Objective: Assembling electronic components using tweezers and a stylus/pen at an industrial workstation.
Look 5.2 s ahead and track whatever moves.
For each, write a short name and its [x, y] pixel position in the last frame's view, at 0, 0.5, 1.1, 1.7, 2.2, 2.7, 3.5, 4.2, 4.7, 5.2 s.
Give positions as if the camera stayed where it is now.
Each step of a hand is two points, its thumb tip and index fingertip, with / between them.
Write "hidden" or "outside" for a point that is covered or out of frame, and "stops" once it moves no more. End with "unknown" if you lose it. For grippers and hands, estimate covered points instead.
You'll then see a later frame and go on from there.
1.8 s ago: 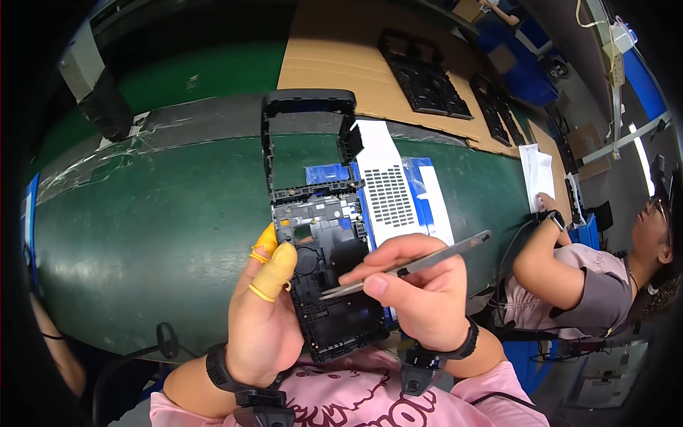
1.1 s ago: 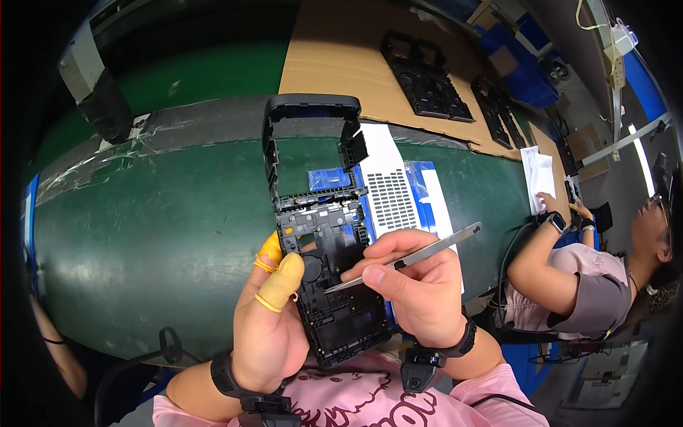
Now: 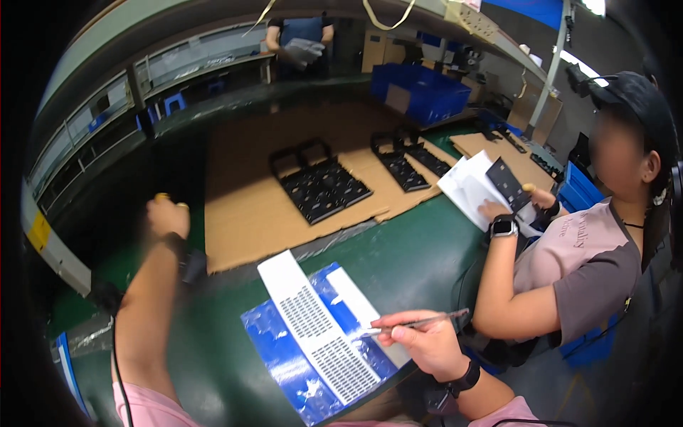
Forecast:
metal tweezers: [414, 325] [420, 317] [344, 298] [343, 300] [293, 368] [291, 370] [379, 297] [340, 299] [354, 295] [346, 302]
black plastic device housing: [302, 187] [275, 190] [221, 362] [213, 353] [213, 361] [214, 361] [200, 363] [191, 354] [212, 353] [214, 355]
left hand: [181, 205]/[167, 204] [256, 186]/[247, 187] [204, 369]/[206, 348] [199, 366]/[206, 343] [210, 366]/[218, 342] [209, 367]/[220, 344] [263, 382]/[227, 330] [189, 371]/[186, 345] [200, 370]/[199, 346] [204, 370]/[204, 345]
right hand: [393, 330]/[381, 321] [405, 320]/[395, 319] [321, 312]/[328, 308] [324, 313]/[328, 307] [274, 387]/[272, 371] [272, 386]/[270, 371] [360, 296]/[362, 294] [322, 307]/[326, 298] [333, 308]/[336, 301] [330, 309]/[332, 303]

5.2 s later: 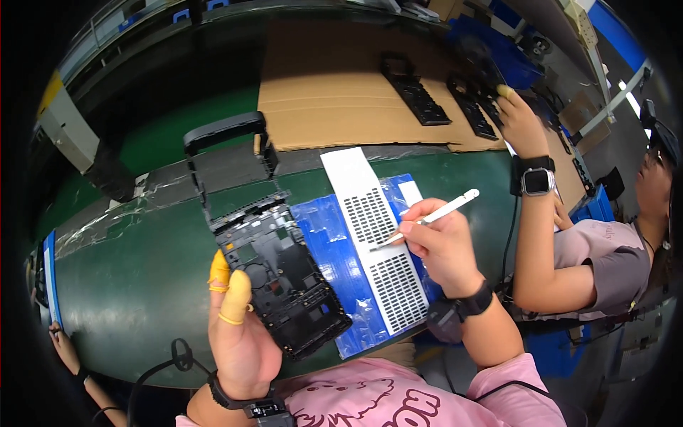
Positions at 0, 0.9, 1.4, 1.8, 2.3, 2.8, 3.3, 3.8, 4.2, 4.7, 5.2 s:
metal tweezers: [426, 220] [360, 271] [369, 265] [476, 256] [513, 276] [467, 248] [434, 230] [433, 230] [434, 249] [439, 230] [437, 231]
black plastic device housing: [267, 251] [287, 261] [293, 256] [246, 221] [206, 100] [157, 128] stops
black plastic device housing: [416, 94] [416, 94] [416, 94] [416, 94] [416, 94] [332, 79] [237, 253] [293, 250] [297, 250] [290, 253] [293, 255]
left hand: [240, 274]/[243, 238] [247, 280]/[259, 242] [250, 273]/[266, 239] [223, 234]/[223, 193] [251, 78]/[234, 71] [318, 70]/[316, 68] [160, 259]/[193, 237] [263, 269]/[262, 243] [269, 275]/[269, 244] [258, 276]/[260, 247] [260, 275]/[263, 247]
right hand: [406, 224]/[408, 217] [324, 288]/[325, 265] [332, 279]/[334, 256] [466, 258]/[467, 242] [504, 273]/[507, 264] [445, 252]/[445, 240] [407, 240]/[409, 232] [408, 240]/[409, 228] [410, 256]/[410, 237] [414, 239]/[415, 229] [411, 240]/[413, 230]

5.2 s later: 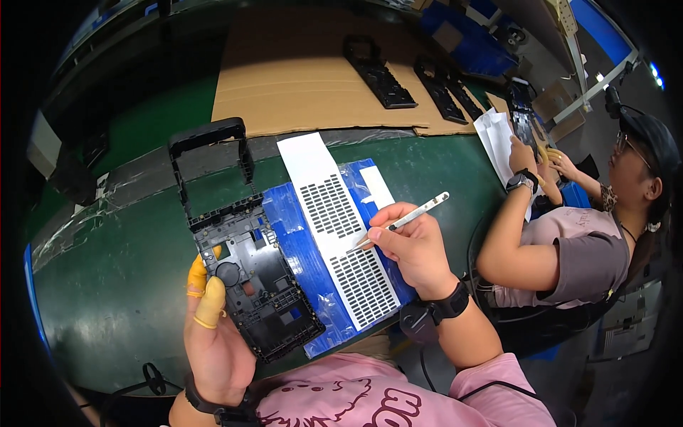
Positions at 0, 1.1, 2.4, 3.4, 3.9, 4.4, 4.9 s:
metal tweezers: [400, 222] [348, 321] [355, 315] [399, 264] [398, 231] [384, 210] [395, 209]
black plastic device housing: [244, 256] [269, 265] [260, 260] [242, 252] [240, 254] [234, 259] [235, 258]
left hand: [212, 279]/[216, 248] [232, 284]/[241, 252] [223, 286]/[231, 248] [245, 328]/[216, 247] [222, 311]/[210, 245] [215, 302]/[207, 250] [209, 303]/[202, 255]
right hand: [373, 233]/[375, 222] [332, 342]/[319, 335] [335, 338]/[326, 324] [392, 264]/[376, 257] [388, 234]/[383, 233] [369, 210]/[368, 212] [375, 210]/[375, 208]

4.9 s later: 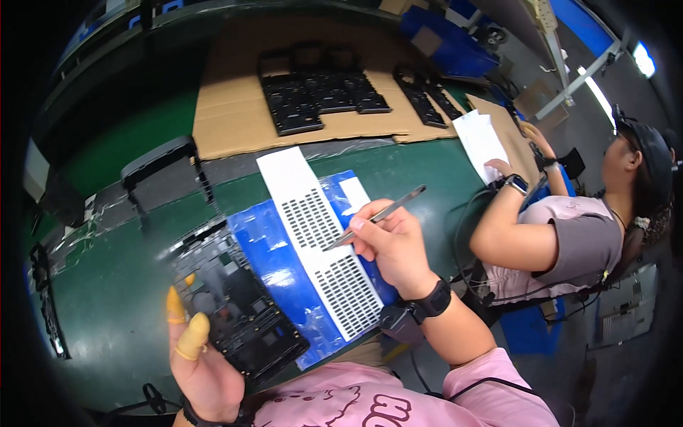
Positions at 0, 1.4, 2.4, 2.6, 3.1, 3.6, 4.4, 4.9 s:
metal tweezers: [376, 219] [393, 213] [295, 271] [299, 273] [316, 271] [439, 250] [459, 268] [365, 201]
black plastic device housing: [219, 278] [259, 261] [228, 266] [227, 266] [225, 267] [153, 130] [163, 96] hidden
black plastic device housing: [288, 98] [288, 98] [288, 98] [288, 98] [288, 98] [288, 98] [293, 87] [198, 223]
left hand: [197, 323]/[188, 275] [249, 304]/[237, 255] [202, 312]/[203, 262] [200, 313]/[203, 263] [223, 319]/[199, 269] [146, 106]/[140, 113] [261, 69]/[255, 75] [143, 193]/[193, 189]
right hand: [355, 222]/[355, 219] [389, 211]/[389, 211] [268, 288]/[272, 266] [270, 289]/[272, 268] [293, 280]/[301, 260] [435, 243]/[428, 245] [453, 256]/[454, 253] [344, 207]/[346, 204]

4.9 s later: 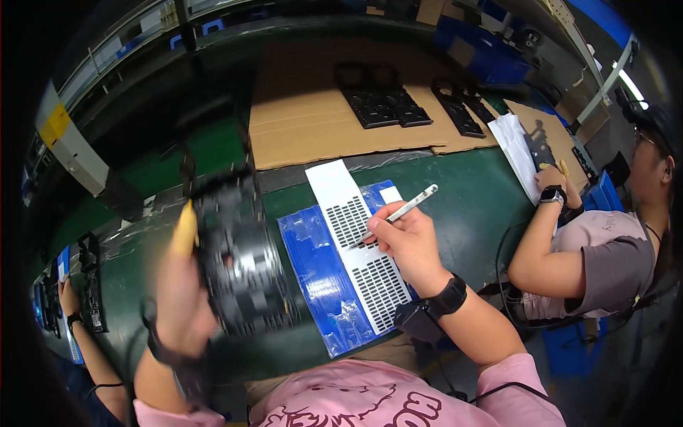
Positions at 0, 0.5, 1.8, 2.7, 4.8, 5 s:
metal tweezers: [395, 217] [399, 212] [331, 297] [394, 212] [320, 278] [322, 279]
black plastic device housing: [235, 235] [274, 268] hidden [248, 267] [256, 280] [252, 282]
left hand: [193, 206]/[237, 204] [262, 286]/[246, 246] unknown
right hand: [375, 222]/[378, 219] [377, 218]/[379, 214] [305, 314]/[304, 300] [371, 218]/[372, 213] [295, 289]/[297, 278] [300, 286]/[301, 275]

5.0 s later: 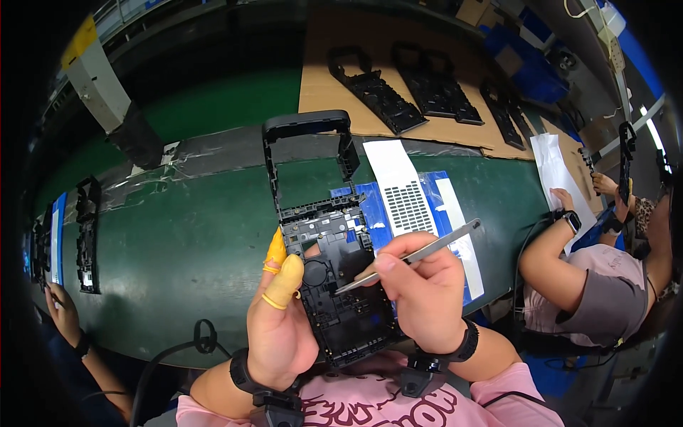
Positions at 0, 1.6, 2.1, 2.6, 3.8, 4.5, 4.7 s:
metal tweezers: [410, 258] [516, 266] [508, 267] [497, 225] [469, 211] [431, 265] [429, 262]
black plastic device housing: [378, 94] [378, 94] hidden hidden [326, 238] [343, 239] [340, 240]
right hand: [384, 263]/[384, 251] [505, 259]/[503, 264] [499, 261]/[496, 263] [484, 221]/[481, 220] [456, 209]/[455, 206] [402, 278]/[401, 260] [400, 275]/[399, 258]

